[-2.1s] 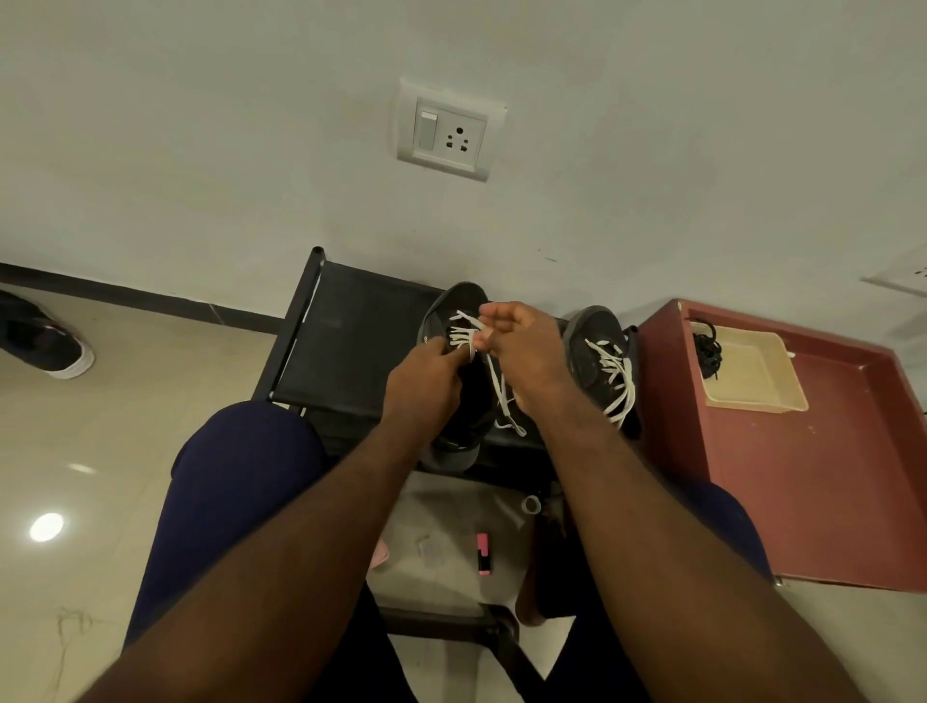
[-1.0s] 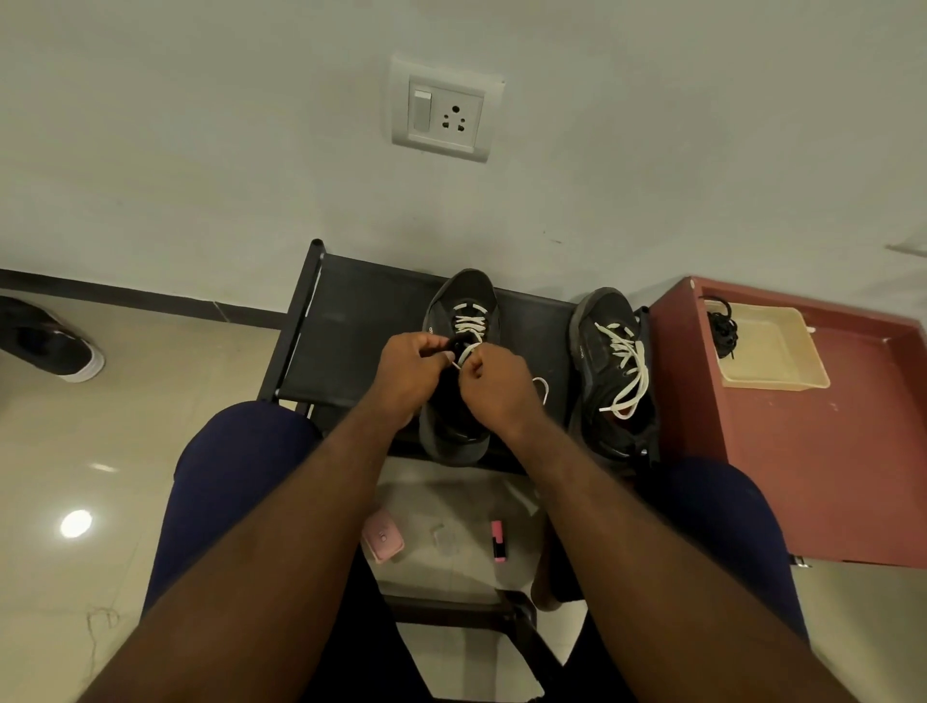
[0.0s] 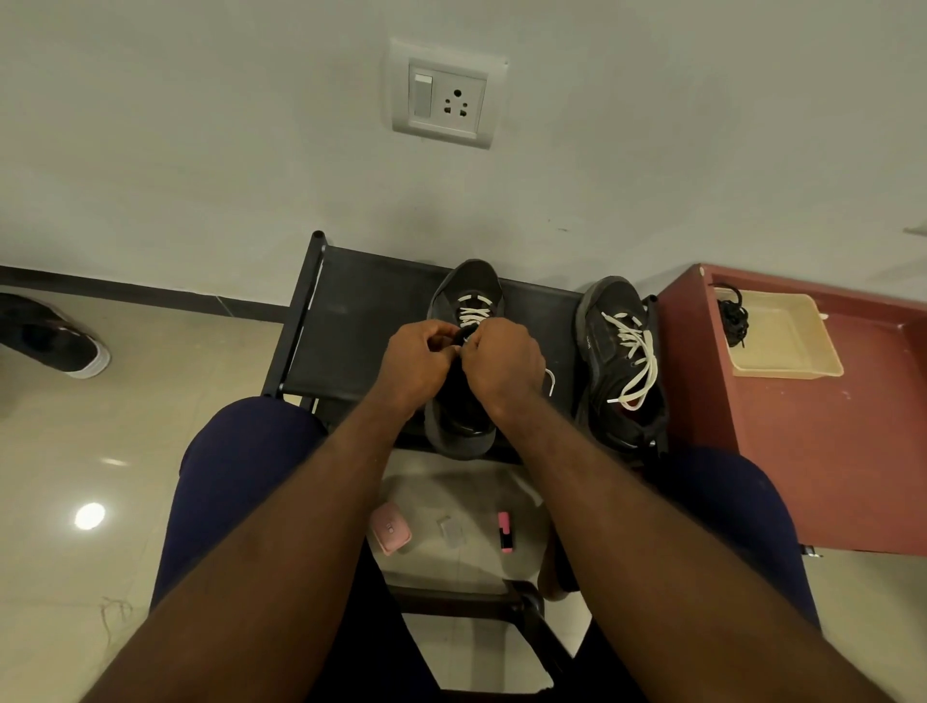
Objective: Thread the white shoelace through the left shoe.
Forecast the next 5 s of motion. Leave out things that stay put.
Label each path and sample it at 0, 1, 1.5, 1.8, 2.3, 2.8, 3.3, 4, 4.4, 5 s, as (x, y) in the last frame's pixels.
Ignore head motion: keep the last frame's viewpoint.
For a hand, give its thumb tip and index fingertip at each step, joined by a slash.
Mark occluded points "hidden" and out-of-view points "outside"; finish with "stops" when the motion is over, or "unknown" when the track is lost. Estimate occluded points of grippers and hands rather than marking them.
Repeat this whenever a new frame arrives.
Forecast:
left hand: (455, 347)/(457, 330) (416, 225)/(424, 235) (439, 320)/(446, 347) (428, 234)/(449, 250) (458, 327)/(448, 353) (419, 331)/(403, 324) (474, 340)/(462, 347) (388, 319)/(392, 344) (381, 362)/(389, 363) (416, 379)/(398, 382)
right hand: (472, 335)/(475, 346) (459, 351)/(479, 331) (457, 356)/(495, 313) (458, 357)/(497, 316) (494, 349)/(496, 357) (511, 336)/(512, 346) (499, 335)/(503, 346) (547, 335)/(547, 356) (544, 383)/(556, 370) (553, 348)/(542, 341)

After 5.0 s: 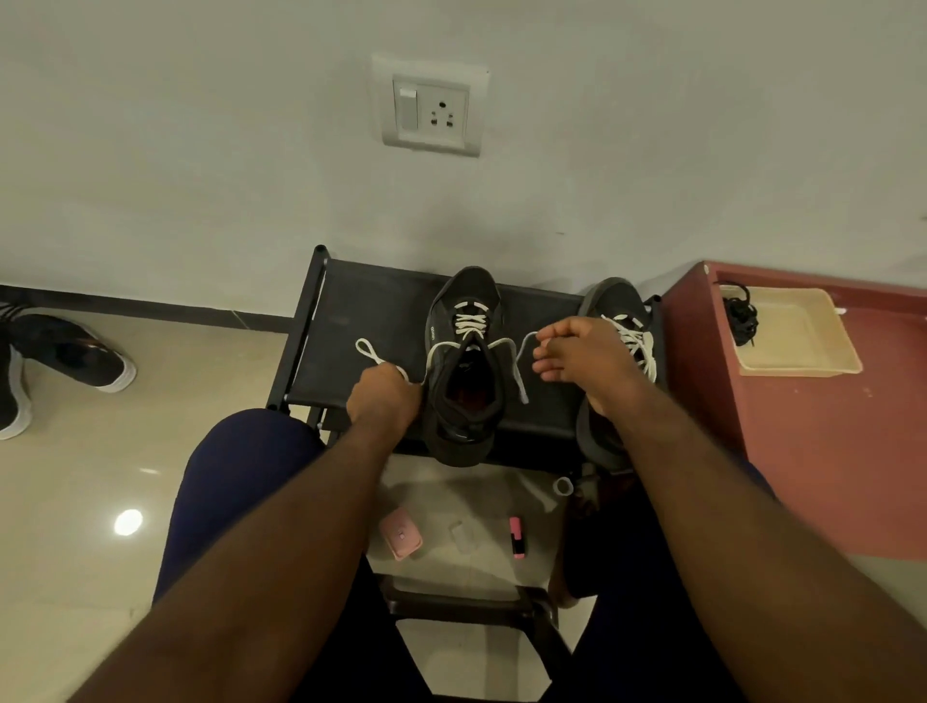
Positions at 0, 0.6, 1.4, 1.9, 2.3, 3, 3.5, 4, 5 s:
white shoelace: (471, 325) (497, 377) (537, 372) (506, 362) (502, 347) (505, 336) (500, 330) (490, 327) (473, 315)
left hand: (416, 383)/(399, 387) (499, 218)/(532, 197) outside outside outside outside outside outside (459, 328)/(455, 353)
right hand: (552, 348)/(540, 342) (629, 113)/(600, 98) outside outside outside outside outside (600, 28)/(595, 74) (498, 337)/(496, 358)

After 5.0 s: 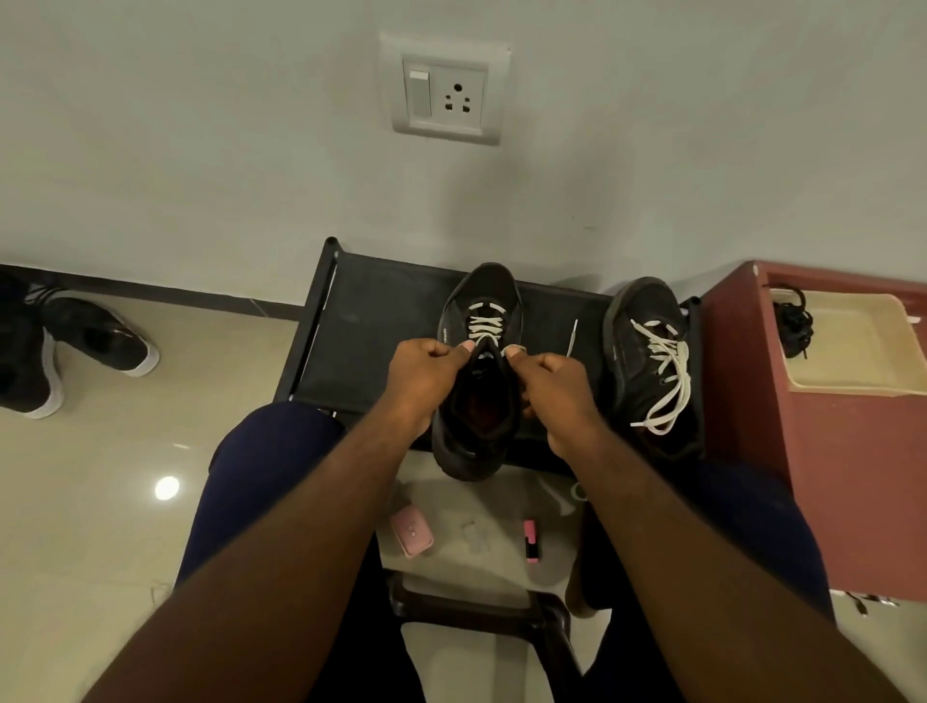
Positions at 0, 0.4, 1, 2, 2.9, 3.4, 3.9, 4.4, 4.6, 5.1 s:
white shoelace: (485, 328) (484, 327) (484, 330) (482, 320) (469, 311) (480, 317) (476, 331) (478, 338) stops
left hand: (470, 341)/(465, 367) (467, 335)/(465, 344) (461, 338)/(466, 334) (488, 334)/(481, 355) (480, 337)/(492, 336) (481, 333)/(482, 332) (470, 334)/(464, 318) (354, 283)/(380, 298) (333, 276)/(360, 290) (358, 285)/(364, 288)
right hand: (511, 351)/(509, 373) (507, 347)/(502, 354) (491, 351)/(495, 355) (517, 296)/(509, 299) (471, 325)/(469, 329) (478, 308)/(484, 303) (480, 340)/(481, 349) (541, 344)/(547, 358) (544, 352)/(554, 374) (549, 316)/(536, 329)

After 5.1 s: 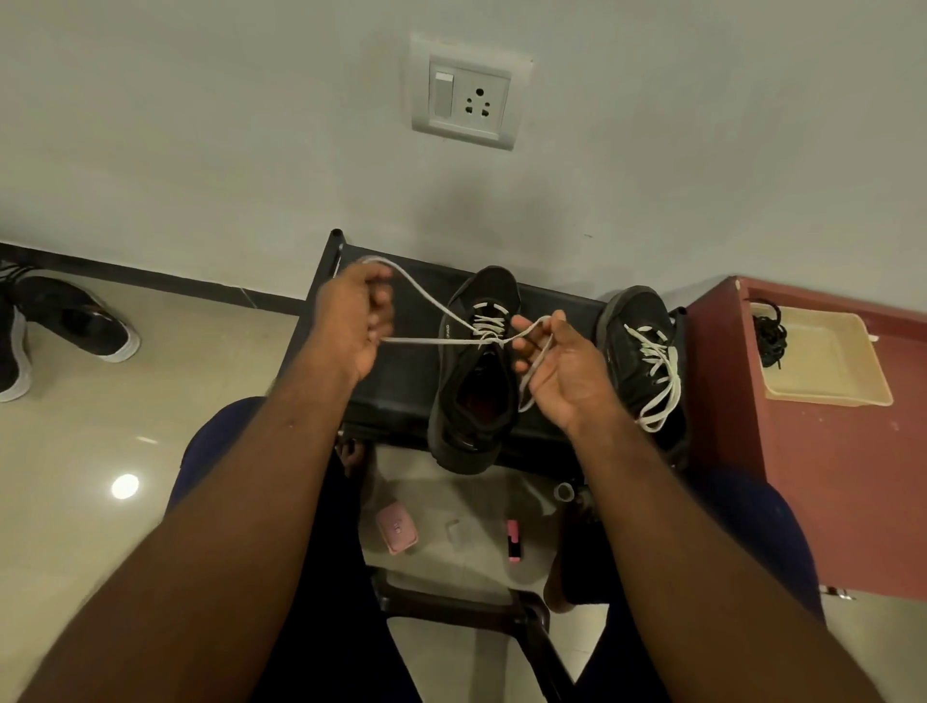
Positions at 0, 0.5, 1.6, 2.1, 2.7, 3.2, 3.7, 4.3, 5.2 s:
white shoelace: (488, 332) (490, 335) (468, 328) (490, 330) (489, 323) (475, 312) (503, 323) (495, 331) (480, 328)
left hand: (373, 274)/(380, 276) (429, 319)/(402, 361) (448, 326)/(440, 337) (476, 360)/(474, 356) (442, 299)/(440, 305) (477, 329)/(491, 332) (492, 332)/(503, 334) (499, 342)/(491, 298) (456, 317)/(451, 311)
right hand: (554, 314)/(542, 325) (532, 333)/(521, 330) (476, 337)/(452, 339) (519, 296)/(498, 296) (503, 315)/(483, 325) (474, 329)/(459, 331) (509, 309)/(495, 305) (510, 333)/(501, 344) (490, 333)/(496, 344)

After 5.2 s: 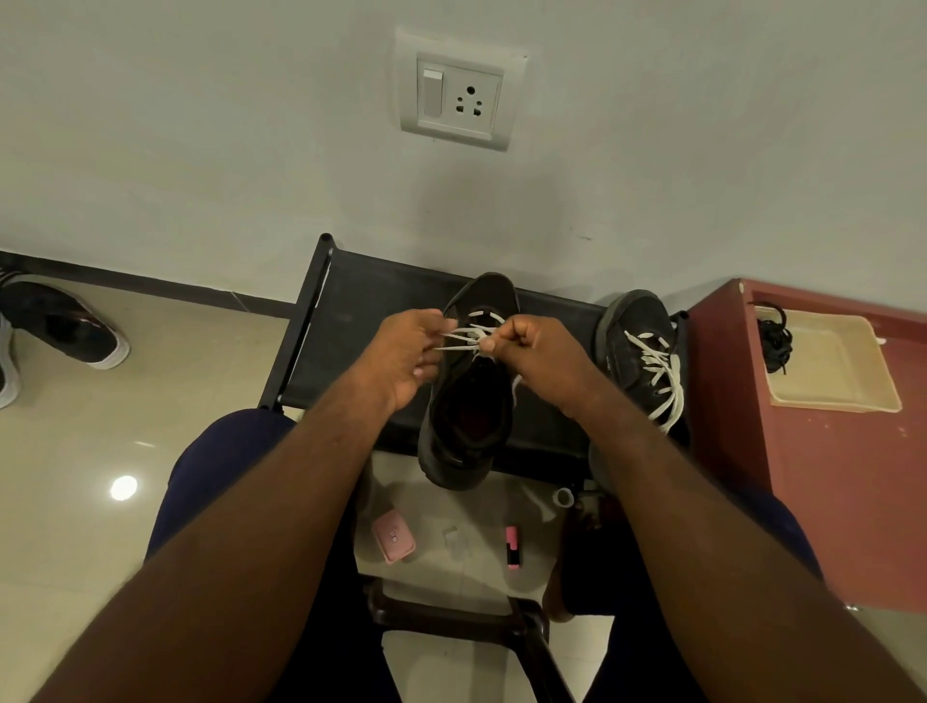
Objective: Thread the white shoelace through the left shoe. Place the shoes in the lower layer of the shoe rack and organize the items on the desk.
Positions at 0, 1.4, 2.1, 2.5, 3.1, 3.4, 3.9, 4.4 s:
black sneaker with grey sole: (471, 383) (484, 358) (485, 350) (486, 349) (486, 343) (470, 430) outside (461, 537)
black sneaker with grey sole: (645, 374) (645, 374) (628, 393) (564, 358) (560, 350) (559, 432) (522, 689) (536, 545)
left hand: (449, 326)/(443, 320) (462, 371)/(451, 360) (488, 432)/(485, 411) (479, 431)/(479, 413) (481, 421)/(483, 404) (501, 470)/(492, 448) outside/(457, 663) (470, 569)/(469, 560)
right hand: (484, 342)/(491, 354) (500, 374)/(497, 362) (599, 455)/(611, 453) (534, 439)/(539, 430) (534, 435)/(536, 416) (537, 519)/(542, 494) outside (530, 605)/(536, 610)

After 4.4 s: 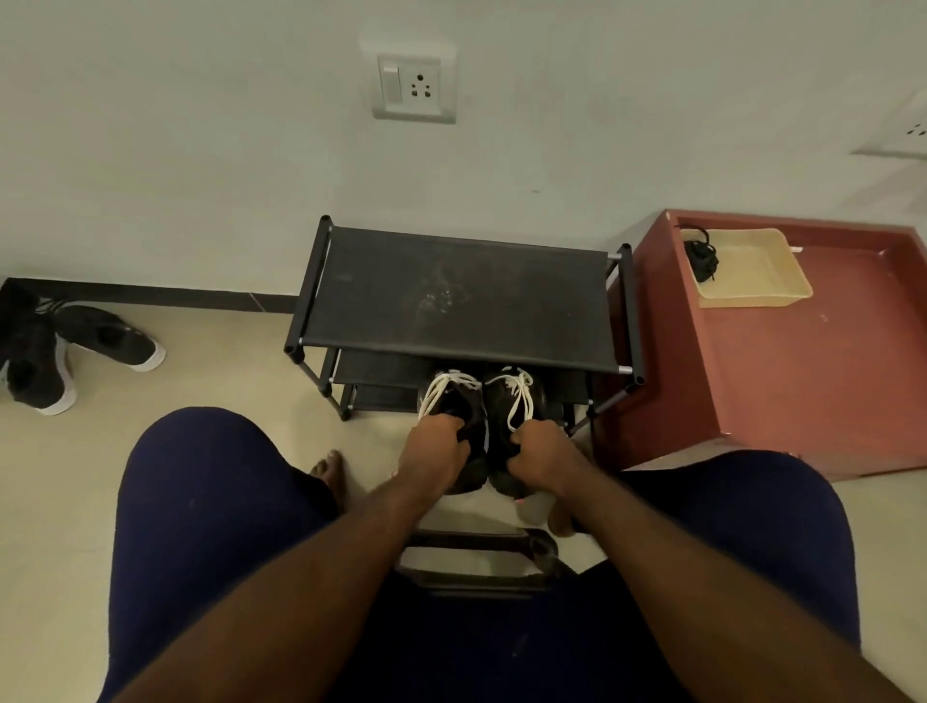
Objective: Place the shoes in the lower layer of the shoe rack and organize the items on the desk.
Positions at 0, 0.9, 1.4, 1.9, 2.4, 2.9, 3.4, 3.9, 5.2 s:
black sneaker with grey sole: (453, 416) (441, 381) (449, 375) stops
black sneaker with grey sole: (514, 419) (491, 390) (495, 384) stops
small pink box: (411, 484) (411, 484) (411, 484) (411, 484) (411, 484) (411, 484) (411, 484) hidden (433, 503)
left hand: (464, 441)/(463, 439) (448, 389)/(419, 379) (454, 380)/(443, 385) (451, 375)/(439, 378) (452, 374)/(438, 382) (452, 393)/(447, 389) (450, 446)/(442, 439) (450, 463)/(438, 455) (423, 490)/(410, 488)
right hand: (514, 462)/(519, 466) (500, 396)/(525, 400) (493, 393)/(504, 386) (493, 385)/(503, 381) (498, 378)/(506, 385) (519, 393)/(512, 400) (523, 431)/(514, 433) (474, 469)/(479, 463) (459, 492)/(463, 485)

